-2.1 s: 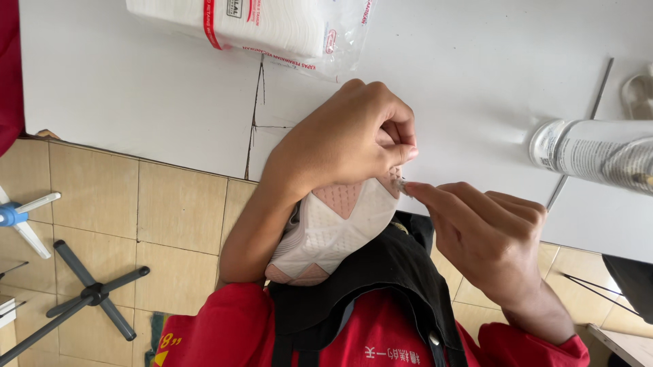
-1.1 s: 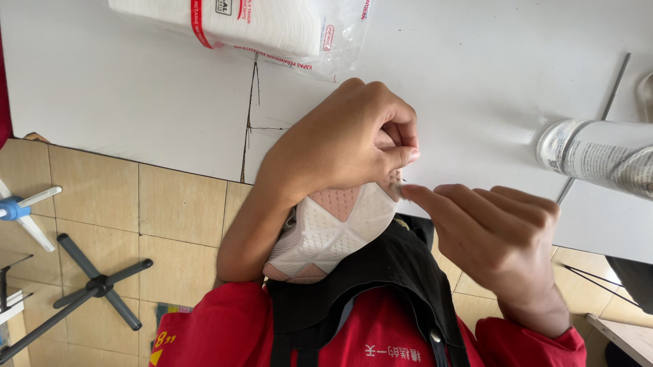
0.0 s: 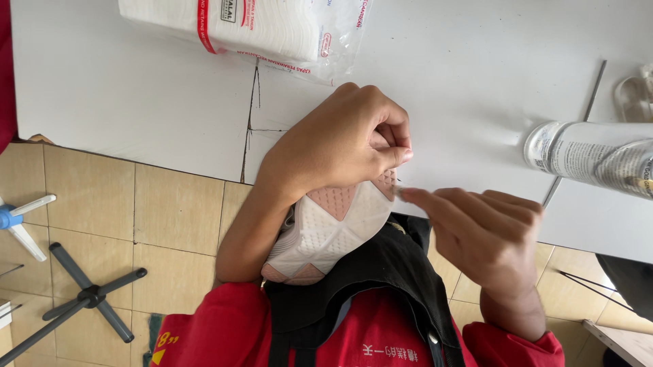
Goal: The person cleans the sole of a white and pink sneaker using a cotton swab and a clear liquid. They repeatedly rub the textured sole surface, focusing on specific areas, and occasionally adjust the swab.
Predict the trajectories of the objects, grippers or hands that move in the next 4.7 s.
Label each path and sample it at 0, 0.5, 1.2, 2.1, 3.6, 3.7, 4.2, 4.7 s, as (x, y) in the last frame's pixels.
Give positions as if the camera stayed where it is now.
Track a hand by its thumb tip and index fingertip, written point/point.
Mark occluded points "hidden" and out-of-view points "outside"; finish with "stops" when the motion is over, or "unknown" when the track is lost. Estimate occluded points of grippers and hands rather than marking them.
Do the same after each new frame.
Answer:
small white cotton swab: (399, 192) (409, 187) (399, 188) (413, 191) (407, 190) (404, 195) (407, 189) (412, 187)
right hand: (426, 189)/(404, 199) (438, 183)/(416, 193) (455, 187)/(407, 194) (451, 184)/(419, 197) (444, 180)/(416, 194) (431, 187)/(412, 197) (429, 190)/(416, 193) (437, 181)/(423, 189)

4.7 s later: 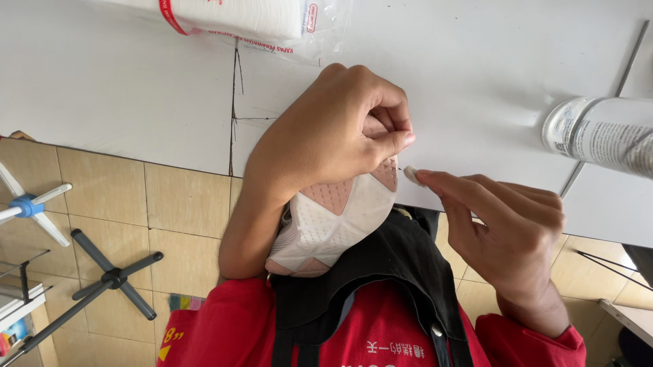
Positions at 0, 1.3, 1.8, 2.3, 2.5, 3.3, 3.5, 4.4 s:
small white cotton swab: (411, 174) (419, 175) (392, 184) (385, 174) (427, 174) (403, 185) (403, 188) (421, 182)
right hand: (439, 168)/(423, 177) (447, 169)/(427, 180) (467, 185)/(400, 186) (435, 172)/(394, 181) (450, 173)/(437, 180) (437, 182)/(414, 191) (448, 179)/(414, 192) (443, 185)/(431, 194)

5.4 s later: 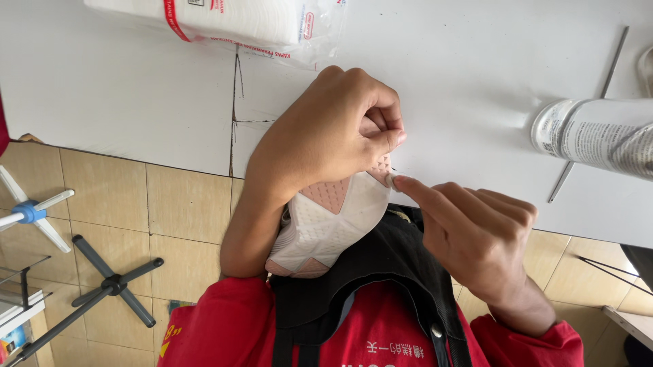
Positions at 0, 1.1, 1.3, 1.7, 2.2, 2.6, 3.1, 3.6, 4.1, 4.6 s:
white and pink sneaker: (331, 206) (328, 205) (328, 208) (327, 204) (328, 205) (328, 207) (323, 210) (325, 217) stops
small white cotton swab: (391, 181) (398, 167) (398, 174) (399, 164) (391, 171) (395, 174) (452, 158) (433, 160) (437, 147) (432, 140)
left hand: (401, 139)/(392, 148) (402, 138)/(397, 146) (402, 140)/(396, 150) (399, 137)/(397, 149) (402, 142)/(400, 148) (401, 139)/(395, 149) (419, 185)/(442, 120) (424, 178)/(423, 162) (431, 159)/(426, 148) (425, 200)/(447, 120)
right hand: (442, 177)/(399, 186) (417, 167)/(402, 174) (424, 173)/(405, 177) (420, 163)/(407, 167) (439, 168)/(398, 187) (426, 168)/(404, 178) (471, 158)/(466, 152) (449, 156)/(454, 147) (451, 151)/(450, 134) (441, 147)/(438, 137)

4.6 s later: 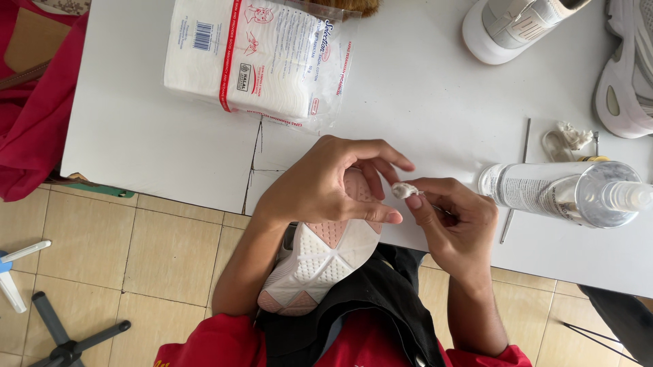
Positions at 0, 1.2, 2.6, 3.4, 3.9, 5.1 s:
white and pink sneaker: (324, 244) (324, 244) (324, 243) (322, 243) (322, 245) (309, 227)
small white cotton swab: (404, 190) (405, 190) (395, 189) (395, 197) (401, 212) (386, 202)
left hand: (399, 227)/(411, 173) (400, 206)/(389, 193) (393, 191)/(400, 179) (396, 198)/(397, 190) (397, 213)/(396, 201) (388, 185)/(394, 169)
right hand: (411, 194)/(408, 188) (411, 190)/(416, 191) (413, 201)/(410, 194) (414, 192)/(410, 196) (412, 195)/(401, 200) (412, 206)/(393, 203)

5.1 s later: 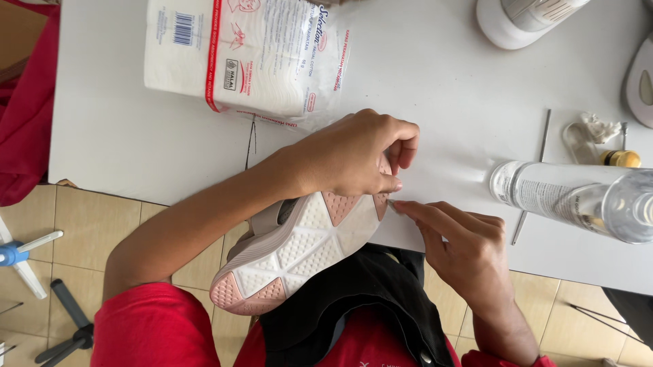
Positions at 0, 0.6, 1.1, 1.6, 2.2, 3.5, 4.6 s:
left hand: (395, 186)/(401, 169) (394, 180)/(393, 170) (396, 181)/(392, 169) (395, 185)/(393, 174) (396, 186)/(389, 171) (399, 181)/(388, 168) (403, 175)/(385, 166)

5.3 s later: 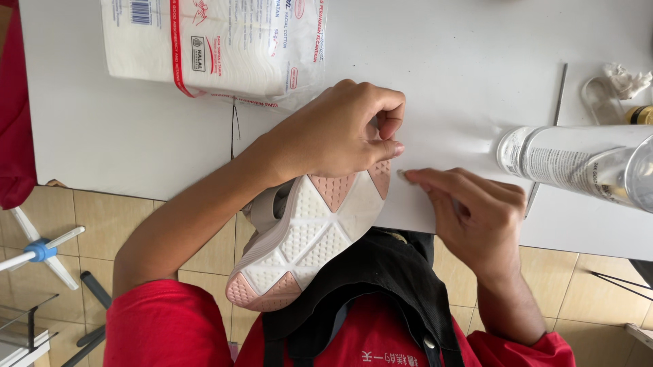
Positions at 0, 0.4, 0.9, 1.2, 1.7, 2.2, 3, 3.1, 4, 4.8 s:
small white cotton swab: (403, 175) (398, 178) (384, 176) (396, 174) (404, 177) (385, 174) (403, 178) (392, 182) (392, 184) (388, 180)
right hand: (425, 173)/(411, 176) (438, 178)/(400, 182) (415, 172)/(391, 180) (429, 170)/(406, 175) (438, 171)/(411, 179) (420, 171)/(387, 177) (424, 173)/(407, 178) (420, 171)/(401, 179) (419, 173)/(398, 186) (413, 177)/(396, 183)

